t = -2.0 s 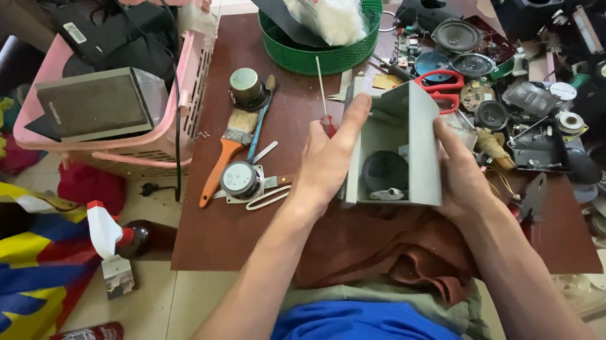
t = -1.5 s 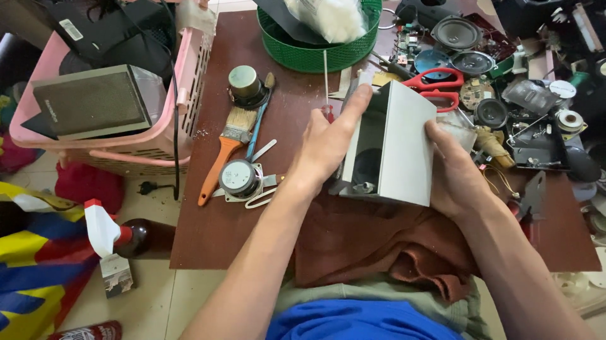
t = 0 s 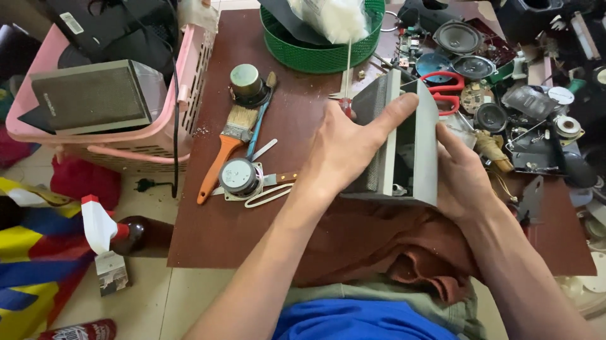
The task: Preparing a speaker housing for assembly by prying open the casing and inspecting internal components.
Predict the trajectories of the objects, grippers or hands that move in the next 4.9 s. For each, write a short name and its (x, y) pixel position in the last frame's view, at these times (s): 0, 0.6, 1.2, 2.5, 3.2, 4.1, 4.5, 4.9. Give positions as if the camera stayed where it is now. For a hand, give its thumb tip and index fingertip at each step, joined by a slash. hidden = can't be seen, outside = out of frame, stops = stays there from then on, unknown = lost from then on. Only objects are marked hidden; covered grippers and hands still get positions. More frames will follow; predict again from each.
grey plastic speaker housing: (413, 146) (419, 145) (416, 144) (401, 144) (394, 135) (392, 141) (389, 141) (395, 144)
speaker front panel with mesh grille: (377, 137) (388, 138) (383, 138) (364, 137) (351, 134) (351, 143) hidden hidden
red-handled screwdriver: (347, 100) (356, 98) (354, 98) (340, 112) (333, 101) (335, 114) stops
left hand: (424, 101)/(359, 117) (425, 113)/(350, 123) (415, 111)/(345, 117) (400, 112)/(352, 124) (369, 94)/(369, 111) (377, 123)/(366, 120) (375, 124)/(361, 121) (383, 124)/(363, 122)
right hand: (441, 115)/(403, 133) (441, 126)/(398, 135) (438, 125)/(403, 125) (431, 119)/(414, 141) (445, 115)/(401, 126) (398, 146)/(414, 96) (400, 147)/(408, 99) (405, 149)/(411, 104)

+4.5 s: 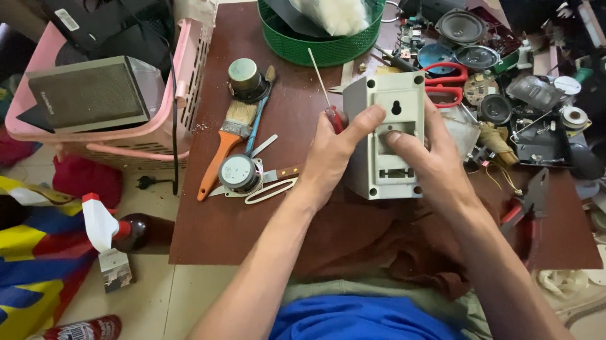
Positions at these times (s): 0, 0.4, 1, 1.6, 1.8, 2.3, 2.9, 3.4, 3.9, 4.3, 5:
grey plastic speaker housing: (388, 135) (394, 138) (388, 135) (388, 136) (388, 136) (388, 137) (388, 139) (307, 87) (306, 100) (361, 119) (386, 150)
speaker front panel with mesh grille: hidden hidden hidden hidden hidden hidden hidden (356, 124) (354, 140) hidden hidden
red-handled screwdriver: (330, 108) (334, 106) (332, 107) (332, 106) (332, 107) (330, 108) (329, 110) (280, 99) (232, 88) (299, 103) (328, 122)
left hand: (373, 118)/(359, 115) (381, 118)/(361, 116) (371, 116)/(367, 109) (371, 116)/(363, 112) (371, 117)/(365, 111) (374, 119)/(370, 115) (374, 122)/(371, 117) (240, 78)/(292, 61) (247, 85)/(275, 74) (343, 100)/(330, 107) (371, 131)/(351, 141)
right hand: (399, 141)/(407, 91) (405, 142)/(411, 96) (397, 141)/(412, 88) (397, 141)/(410, 88) (396, 142)/(412, 88) (400, 143)/(410, 92) (399, 143)/(408, 95) (448, 120)/(411, 122) (390, 173)/(392, 161) (432, 124)/(435, 110) (435, 118)/(444, 115)

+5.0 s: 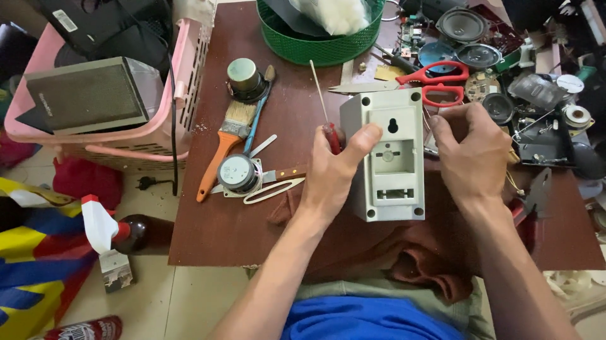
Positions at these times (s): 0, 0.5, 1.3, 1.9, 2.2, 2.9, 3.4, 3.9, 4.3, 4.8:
black parts tray: (545, 142) (545, 142) (545, 142) (545, 142) (545, 142) (545, 142) (545, 142) (552, 140) (552, 143) (540, 154)
left hand: (372, 134)/(352, 144) (383, 139)/(360, 145) (372, 134)/(359, 141) (374, 137)/(364, 135) (373, 136)/(362, 134) (374, 137)/(363, 134) (371, 136)/(361, 138) (354, 128)/(355, 132) stops
right hand: (438, 120)/(446, 117) (435, 115)/(437, 110) (457, 105)/(445, 92) (450, 100)/(444, 97) (446, 102)/(440, 101) (458, 103)/(449, 98) (463, 104)/(445, 102) (535, 133)/(540, 134) (530, 144)/(533, 145) (540, 151)/(532, 146)

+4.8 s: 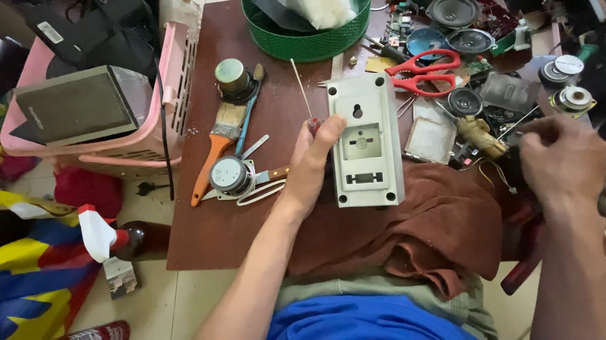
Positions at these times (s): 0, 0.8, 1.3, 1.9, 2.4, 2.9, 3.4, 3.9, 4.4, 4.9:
grey plastic speaker housing: (365, 141) (363, 140) (363, 140) (362, 140) (365, 142) (371, 147) (370, 146) (371, 149) (367, 141) (388, 114)
red-handled screwdriver: (312, 119) (310, 119) (311, 119) (309, 120) (312, 120) (314, 121) (313, 121) (314, 121) (309, 118) (301, 144)
black parts tray: (526, 142) (513, 147) stops
small metal screw: hidden hidden hidden (569, 79) (451, 74) (401, 80) (392, 86) hidden hidden hidden
left hand: (334, 125)/(342, 126) (334, 125)/(342, 122) (332, 125)/(339, 125) (332, 125)/(337, 130) (343, 127)/(342, 130) (355, 132)/(344, 135) (354, 131)/(344, 132) (355, 134)/(345, 134) (343, 123)/(344, 125) (290, 151)/(302, 172)
right hand: (537, 137)/(529, 132) (532, 116)/(530, 113) (507, 112)/(519, 112) (577, 81)/(565, 78) (470, 73)/(471, 82) (411, 82)/(406, 87) (404, 82)/(411, 79) (417, 77)/(417, 79) (389, 161)/(391, 101) (386, 164)/(419, 52)

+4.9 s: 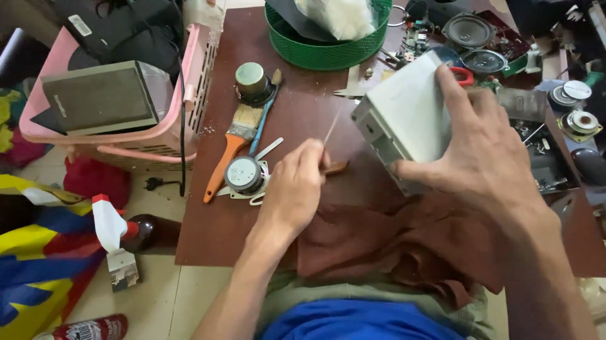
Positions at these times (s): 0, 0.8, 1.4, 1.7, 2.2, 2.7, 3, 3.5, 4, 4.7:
grey plastic speaker housing: (409, 123) (398, 145) (399, 147) (399, 147) (397, 146) (396, 145) (393, 145) (410, 140) (408, 136) (402, 137)
speaker front panel with mesh grille: (426, 64) hidden hidden hidden hidden hidden hidden (431, 104) (428, 101) (421, 101)
red-handled screwdriver: (324, 146) (329, 161) (331, 162) (338, 158) (334, 160) (335, 162) (329, 169) (334, 162) (334, 160) (335, 165)
left hand: (314, 152)/(323, 174) (342, 155)/(335, 155) (323, 153)/(343, 161) (338, 166)/(339, 150) (332, 163)/(338, 180) (324, 161)/(339, 182) (339, 170)/(327, 169) (335, 168)/(342, 162) (340, 167)/(341, 154) (341, 172)/(333, 158)
right hand: (404, 170)/(444, 65) (398, 189)/(405, 90) (400, 191)/(403, 92) (400, 193)/(401, 95) (397, 193)/(398, 95) (398, 190)/(393, 93) (385, 195)/(392, 93) (401, 164)/(475, 89) (404, 187)/(467, 109) (406, 192)/(456, 109)

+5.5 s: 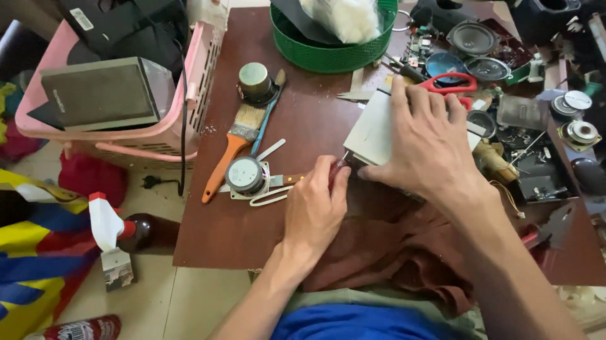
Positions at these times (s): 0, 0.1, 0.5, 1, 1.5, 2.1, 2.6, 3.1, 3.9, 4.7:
grey plastic speaker housing: (405, 142) (405, 141) (407, 141) (408, 144) (408, 142) (408, 140) (409, 141) (408, 140) (408, 141) (419, 117)
red-handled screwdriver: (338, 167) (340, 168) (342, 171) (345, 177) (344, 180) (343, 179) (346, 175) (350, 166) (343, 179) (342, 177)
left hand: (345, 172)/(338, 167) (346, 175)/(336, 170) (348, 177)/(336, 176) (349, 196)/(344, 166) (334, 188)/(349, 177) (354, 185)/(338, 176) (347, 176)/(363, 178) (349, 171)/(360, 177) (338, 164)/(360, 173) (345, 189)/(345, 181)
right hand: (365, 173)/(403, 75) (369, 170)/(402, 80) (370, 170)/(398, 87) (372, 171)/(394, 87) (370, 168)/(393, 86) (372, 167)/(390, 85) (373, 169)/(392, 84) (373, 170)/(390, 84) (365, 173)/(391, 86) (370, 139)/(418, 60)

